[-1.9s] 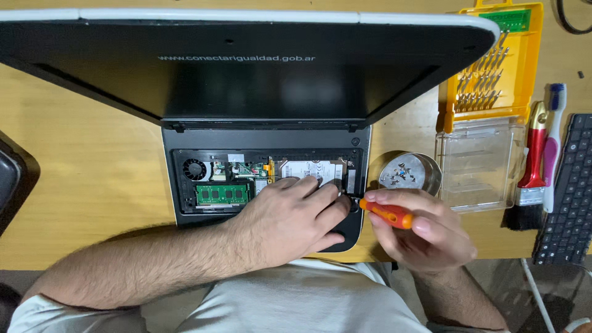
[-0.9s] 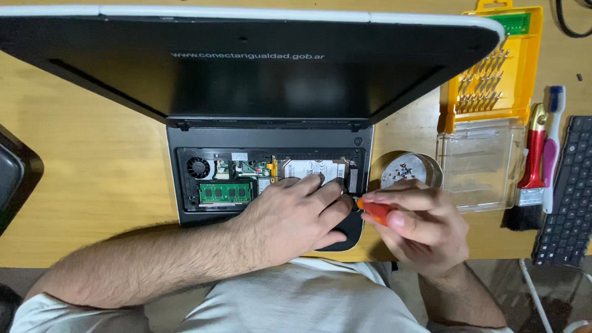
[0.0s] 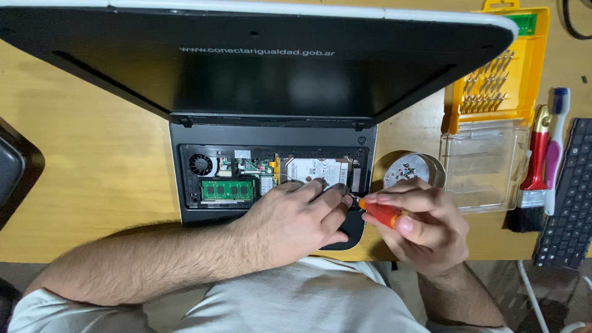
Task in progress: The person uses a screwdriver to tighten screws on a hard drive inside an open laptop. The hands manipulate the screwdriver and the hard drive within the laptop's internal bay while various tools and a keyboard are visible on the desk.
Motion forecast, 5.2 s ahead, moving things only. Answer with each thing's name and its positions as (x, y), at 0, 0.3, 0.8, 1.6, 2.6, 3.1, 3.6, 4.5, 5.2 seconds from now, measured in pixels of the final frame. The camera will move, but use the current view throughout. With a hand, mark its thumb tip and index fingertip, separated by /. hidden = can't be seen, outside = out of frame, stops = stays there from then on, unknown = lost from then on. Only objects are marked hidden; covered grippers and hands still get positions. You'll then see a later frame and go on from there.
right hand: (368, 216)/(402, 219) (376, 226)/(416, 215) (365, 228)/(405, 205) (361, 231)/(392, 216) (362, 222)/(390, 225) (378, 222)/(391, 222) (374, 217)/(404, 222) (367, 218)/(400, 227) (375, 210)/(405, 225)

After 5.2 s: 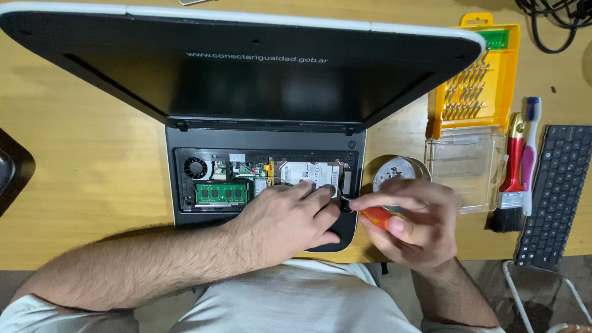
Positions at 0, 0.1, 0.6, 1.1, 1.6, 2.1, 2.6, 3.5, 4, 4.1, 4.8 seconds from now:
red and orange screwdriver: (373, 215) (373, 214) (370, 212) (371, 211) (374, 215) (371, 211) (407, 231) (472, 240) (482, 222) (474, 225) (460, 219)
left hand: (336, 242)/(327, 207) (336, 242)/(328, 207) (336, 242)/(326, 209) (336, 243)/(328, 208) (337, 242)/(327, 207) (341, 239)/(330, 208) (337, 245)/(327, 207) (356, 236)/(347, 230) (340, 230)/(329, 221) (337, 233)/(330, 219) (339, 233)/(316, 233)
right hand: (365, 210)/(393, 220) (357, 216)/(395, 221) (366, 211)/(390, 218) (363, 220)/(393, 219) (359, 215)/(395, 220) (363, 217)/(385, 223) (415, 229)/(385, 172) (483, 250)/(473, 210) (466, 215)/(490, 211) (458, 214)/(477, 214) (448, 204)/(462, 208)

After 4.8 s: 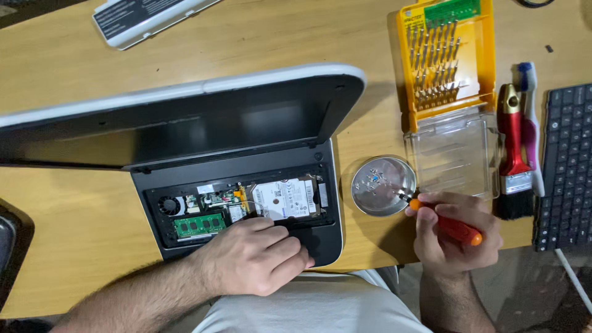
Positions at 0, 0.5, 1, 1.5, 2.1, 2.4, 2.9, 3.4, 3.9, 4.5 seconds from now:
red and orange screwdriver: (444, 222) (442, 223) (439, 217) (456, 235) (373, 171) (371, 162) (359, 183) (364, 213) (360, 219) (366, 192)
left hand: (313, 254)/(291, 256) (318, 264)/(279, 269) (317, 264)/(279, 270) (309, 245)/(273, 251) (310, 230)/(302, 191) (313, 221)/(294, 184) (302, 205)/(296, 194) (304, 212)/(297, 199) (304, 208)/(297, 198) (305, 206)/(289, 188)
right hand: (428, 208)/(446, 208) (424, 209)/(442, 211) (421, 206)/(439, 207) (441, 213)/(467, 218) (345, 168)/(370, 153) (354, 164)/(385, 144) (344, 198)/(375, 170) (344, 230)/(369, 202) (338, 230)/(356, 210) (336, 196)/(392, 163)

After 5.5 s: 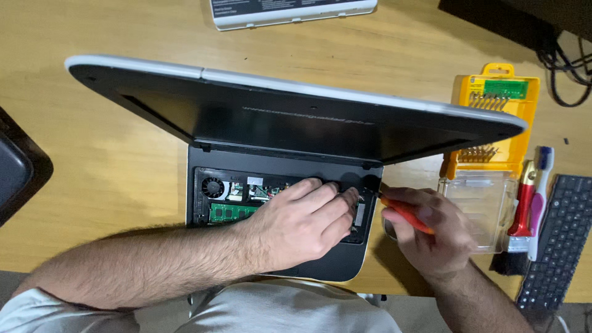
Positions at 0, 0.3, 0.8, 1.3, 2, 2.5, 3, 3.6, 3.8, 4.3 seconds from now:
right hand: (384, 215)/(423, 218) (379, 207)/(391, 198) (380, 201)/(384, 194) (377, 205)/(389, 202) (377, 205)/(397, 210) (376, 205)/(399, 212) (383, 205)/(405, 206) (382, 200)/(396, 199) (385, 199)/(401, 203) (386, 198)/(395, 201)

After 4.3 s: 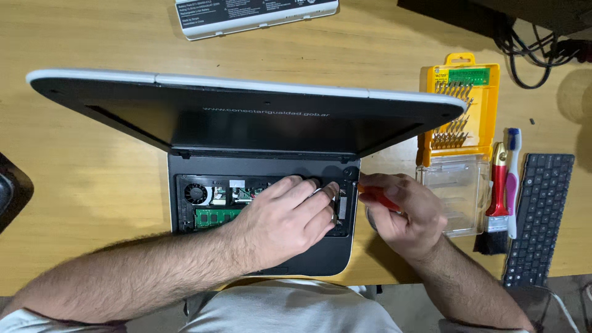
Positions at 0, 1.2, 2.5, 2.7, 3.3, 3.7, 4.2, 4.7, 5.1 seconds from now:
right hand: (362, 189)/(372, 191) (362, 193)/(381, 190) (365, 190)/(379, 190) (364, 195)/(387, 192) (359, 194)/(378, 195) (358, 196)/(376, 197) (360, 193)/(378, 193) (362, 191)/(381, 195) (360, 192)/(376, 197)

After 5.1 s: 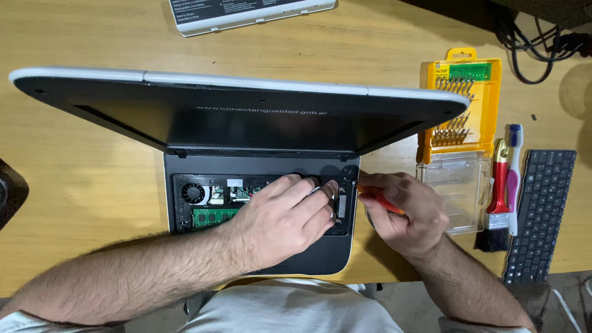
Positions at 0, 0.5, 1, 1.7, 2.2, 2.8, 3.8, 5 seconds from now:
red and orange screwdriver: (377, 196) (376, 194) (381, 190) (380, 190) (379, 190) (382, 189) (385, 190) (387, 217)
right hand: (359, 191)/(376, 196) (359, 185)/(374, 190) (363, 183)/(376, 182) (365, 183)/(380, 181) (366, 182)/(369, 183) (367, 187)/(388, 186) (370, 189)/(393, 185) (374, 222)/(414, 216)

